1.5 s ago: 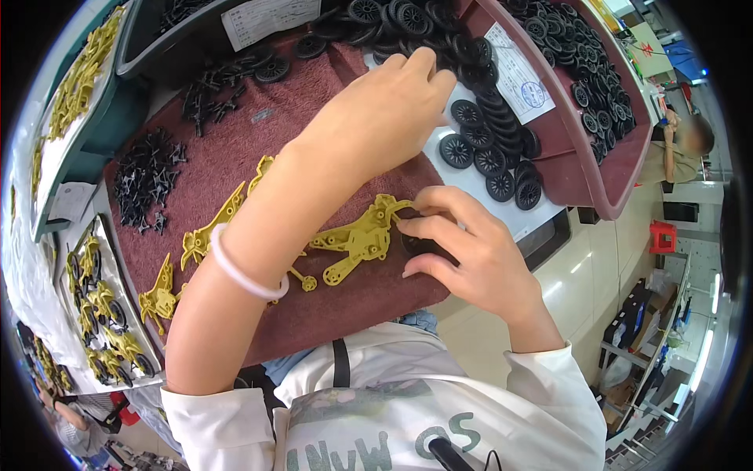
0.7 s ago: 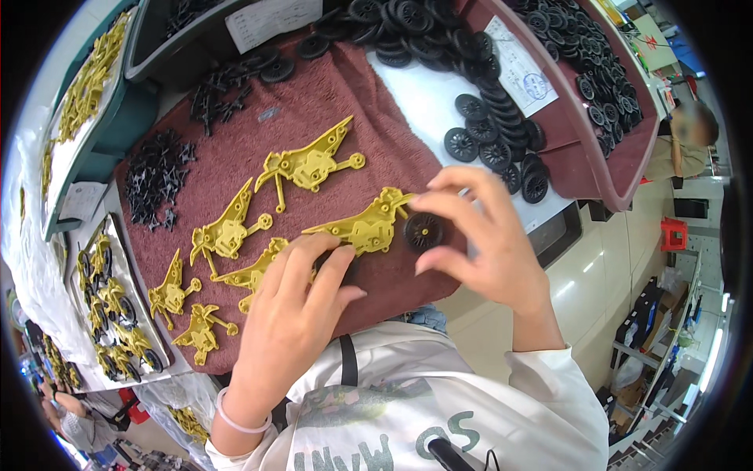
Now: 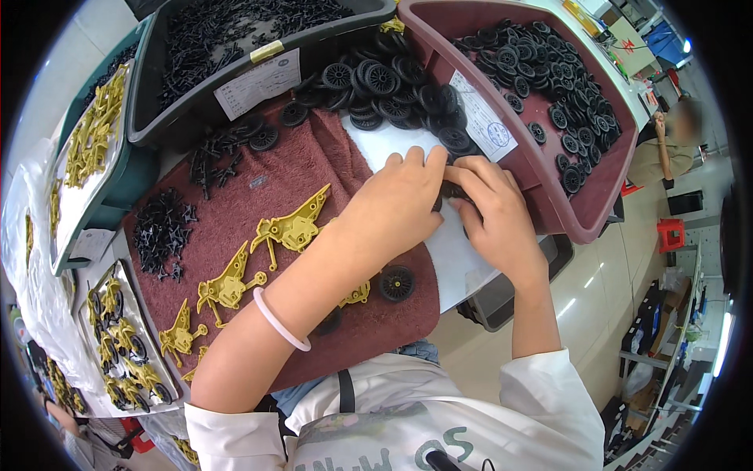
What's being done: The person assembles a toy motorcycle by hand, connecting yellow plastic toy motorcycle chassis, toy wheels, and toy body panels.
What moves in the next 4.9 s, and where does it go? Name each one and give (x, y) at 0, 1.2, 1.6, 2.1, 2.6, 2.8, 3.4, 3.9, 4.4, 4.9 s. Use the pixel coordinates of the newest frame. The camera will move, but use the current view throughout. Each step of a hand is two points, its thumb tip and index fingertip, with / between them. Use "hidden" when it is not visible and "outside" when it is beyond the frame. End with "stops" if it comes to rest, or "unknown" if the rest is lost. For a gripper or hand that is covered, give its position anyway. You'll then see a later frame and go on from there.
black toy wheel: hidden (264, 347) (264, 349) (243, 359) (238, 356) stops
black toy wheel: hidden (302, 329) (290, 340) (297, 337) stops
black toy wheel: hidden hidden hidden hidden hidden hidden (406, 157) (315, 195) (184, 416) (207, 400)
black toy wheel: hidden hidden hidden hidden hidden hidden (449, 215) (439, 216) (280, 320) (238, 371)
left hand: (435, 218)/(435, 171) (271, 363)/(259, 337) (269, 367)/(258, 337) (255, 372)/(231, 345) (251, 375)/(227, 349) (245, 321)/(222, 288) (412, 172)/(406, 145) (326, 221)/(321, 165) (202, 422)/(173, 403) (235, 405)/(209, 385)
right hand: (461, 203)/(444, 177) (349, 336)/(307, 320) (328, 344)/(296, 326) (329, 348)/(304, 326) (406, 258)/(399, 218) (470, 225)/(465, 185) (452, 236)/(451, 220) (453, 237)/(432, 212) (302, 330)/(258, 300) (261, 381)/(231, 364)

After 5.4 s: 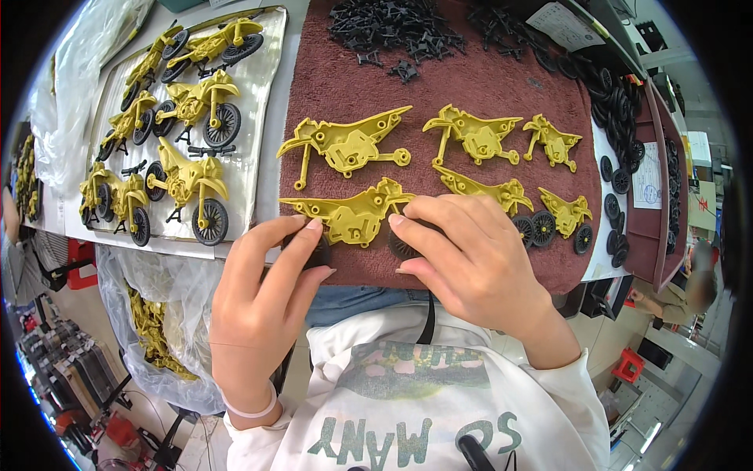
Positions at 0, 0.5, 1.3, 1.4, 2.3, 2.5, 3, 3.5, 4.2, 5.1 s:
black toy wheel: (306, 246) (303, 247) (304, 240) (304, 240) (304, 240) (304, 240) (304, 240) (304, 240) (293, 230) (291, 227)
black toy wheel: (407, 240) (399, 247) (408, 241) (408, 241) (408, 241) (408, 241) (408, 241) (408, 241) (397, 257) (398, 245)
black toy handlebar: hidden hidden hidden hidden (505, 20) (503, 18) (507, 98) (456, 187) (385, 247) (426, 168)
small black toy kickstand: hidden hidden hidden hidden outside (375, 30) (332, 230) (370, 294) (342, 274) (354, 247)
left hand: (317, 272)/(313, 228) (310, 270)/(303, 227) outside (422, 7)/outside outside (348, 17)/(363, 10) (311, 226)/(315, 192) (347, 293)/(345, 287) (341, 279)/(329, 277) (348, 261)/(337, 280)
right hand: (416, 273)/(407, 226) (406, 285)/(393, 233) (581, 126)/(580, 98) (567, 86)/(560, 57) (505, 33)/(518, 31) (504, 26)/(518, 26) (514, 99)/(501, 82) (453, 208)/(432, 175) (410, 250)/(401, 238) (442, 181)/(417, 153)

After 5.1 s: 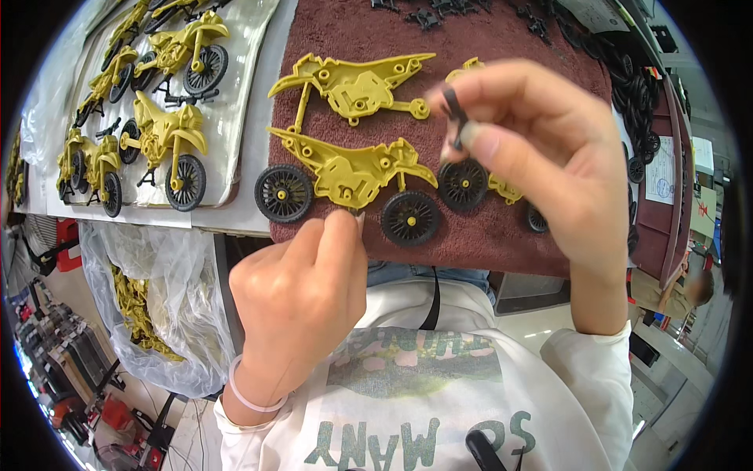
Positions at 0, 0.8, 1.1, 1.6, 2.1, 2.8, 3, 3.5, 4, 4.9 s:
yellow motorcycle body panel: (355, 87) (355, 87) (355, 87) (355, 87) (355, 87) (307, 84) (303, 94) outside (356, 137) (349, 165)
black toy handlebar: (455, 115) (381, 130) stops
left hand: (347, 230)/(334, 252) (348, 229)/(338, 244) (345, 234)/(340, 244) (352, 234)/(327, 254) (318, 250)/(346, 211) (335, 240)/(351, 208) (335, 234)/(354, 205) (269, 217)/(249, 173) (306, 186)/(288, 84) (315, 202)/(320, 133)
right hand: (473, 135)/(441, 100) (417, 115)/(422, 106) (430, 118)/(414, 99) (470, 95)/(447, 79) (611, 147)/(606, 136) (334, 102)/(308, 75) (337, 97)/(312, 72) (481, 32)/outside (416, 173)/(378, 110) (398, 176)/(392, 148)

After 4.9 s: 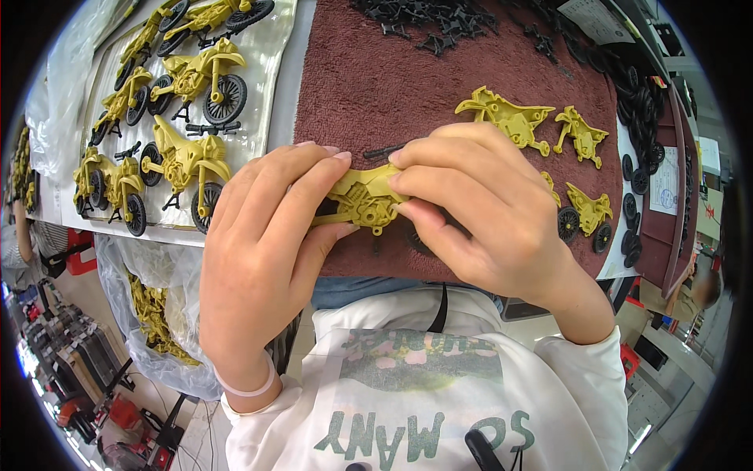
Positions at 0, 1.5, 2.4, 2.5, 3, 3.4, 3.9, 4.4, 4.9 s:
yellow motorcycle chassis half: hidden (384, 193) (389, 201) (393, 206) (402, 210) (403, 208) (405, 209) (403, 203) (390, 201)
yellow motorcycle body panel: (367, 198) (377, 199) (388, 207) (391, 212) (404, 217) (405, 214) (408, 216) (405, 210) (389, 208)
black toy handlebar: (386, 151) (409, 149) (394, 159) (399, 167) (412, 189) (413, 193) (423, 188) (422, 181) (402, 176)
left hand: (334, 225)/(338, 163) (341, 224)/(336, 178) (354, 237)/(343, 186) (349, 234)/(343, 191) (372, 248)/(353, 201) (360, 228)/(357, 202) (361, 233)/(361, 200) (360, 229)/(360, 202) (353, 222)/(349, 191)
right hand: (411, 203)/(406, 181) (383, 203)/(435, 99) (412, 157)/(390, 151) (409, 161)/(399, 149) (443, 174)/(424, 157) (452, 166)/(435, 154) (463, 172)/(427, 164) (439, 172)/(411, 162) (419, 217)/(405, 150)

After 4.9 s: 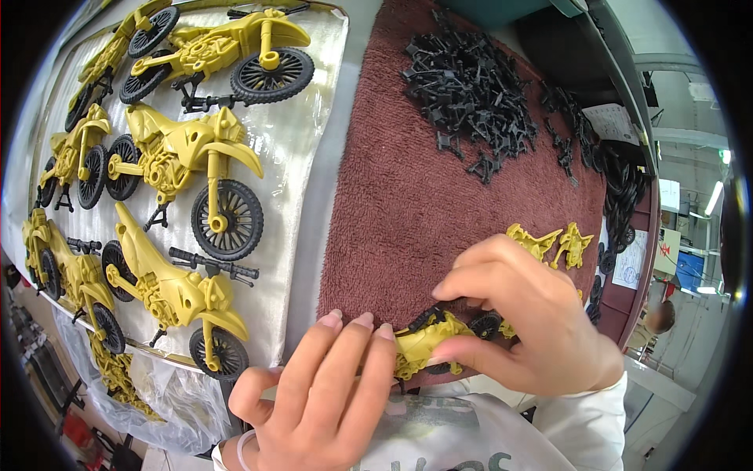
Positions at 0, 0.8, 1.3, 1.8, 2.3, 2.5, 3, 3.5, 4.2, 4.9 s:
black toy wheel: hidden hidden hidden hidden hidden (383, 454) (432, 396) (490, 409) (408, 401) hidden
black toy wheel: hidden hidden hidden hidden hidden hidden (464, 434) (444, 438) (415, 442) hidden
yellow motorcycle chassis half: (418, 341) (409, 341) (400, 372) (417, 428) (453, 445) (452, 412) (485, 384) (480, 399) (453, 407) (52, 155)
yellow motorcycle body panel: (418, 350) (409, 350) (399, 384) (416, 438) (450, 454) (450, 422) (472, 396) (479, 407) (442, 415) (52, 158)
black toy handlebar: (431, 316) (435, 305) (459, 346) (478, 410) (520, 418) (514, 382) hidden hidden hidden (56, 121)
small black toy kickstand: hidden hidden hidden hidden hidden (450, 443) (438, 441) (415, 436) hidden hidden
left hand: (382, 363)/(381, 335) (372, 372)/(366, 337) (389, 402)/(356, 355) (401, 469)/(372, 414) outside/(403, 417) (440, 436)/(430, 394) outside/(406, 381) (432, 420)/(421, 415) (431, 445)/(409, 375) unknown
right hand: (442, 355)/(444, 301) (427, 354)/(444, 253) (435, 379)/(476, 314) (445, 433)/(462, 403) (474, 446)/(497, 411) (476, 421)/(487, 383) (483, 410)/(479, 368) (451, 440)/(458, 407) (427, 435)/(452, 370) (491, 395)/(503, 350)

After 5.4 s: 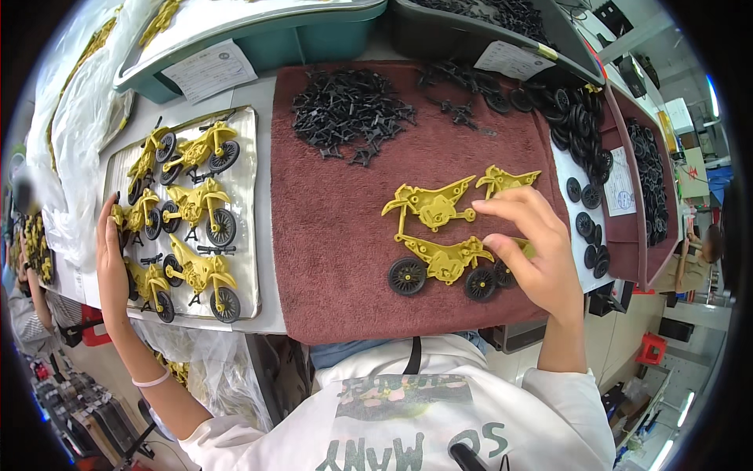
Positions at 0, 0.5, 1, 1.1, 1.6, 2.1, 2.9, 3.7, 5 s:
black toy wheel: (408, 277) (408, 277) (408, 277) (408, 277) (408, 277) (364, 308) stops
black toy wheel: (480, 284) (480, 284) (480, 284) (480, 284) (480, 284) (440, 319) stops
yellow motorcycle chassis half: (447, 259) (447, 259) (447, 259) (447, 259) (447, 259) (397, 295) stops
black toy handlebar: hidden hidden (454, 113) (446, 111) (467, 221) (396, 298) (393, 290) (424, 269) (431, 263)
small black toy kickstand: hidden hidden (373, 146) (364, 161) (346, 145) (377, 334) (393, 318) hidden (404, 320)
left hand: (107, 221)/(112, 198) (339, 154)/(336, 136) (370, 156)/(365, 145) (356, 167)/(355, 155) (336, 157)/(340, 146) (382, 340)/(368, 338) (380, 338)/(384, 349) (389, 334)/(392, 337) (408, 332)/(399, 339)
right hand: (492, 239)/(485, 206) (487, 200)/(477, 169) (466, 126)/(464, 110) (453, 119)/(452, 106) (477, 216)/(478, 204) (413, 291)/(410, 283) (405, 289)/(406, 279) (432, 267)/(442, 260) (438, 205)/(438, 185)

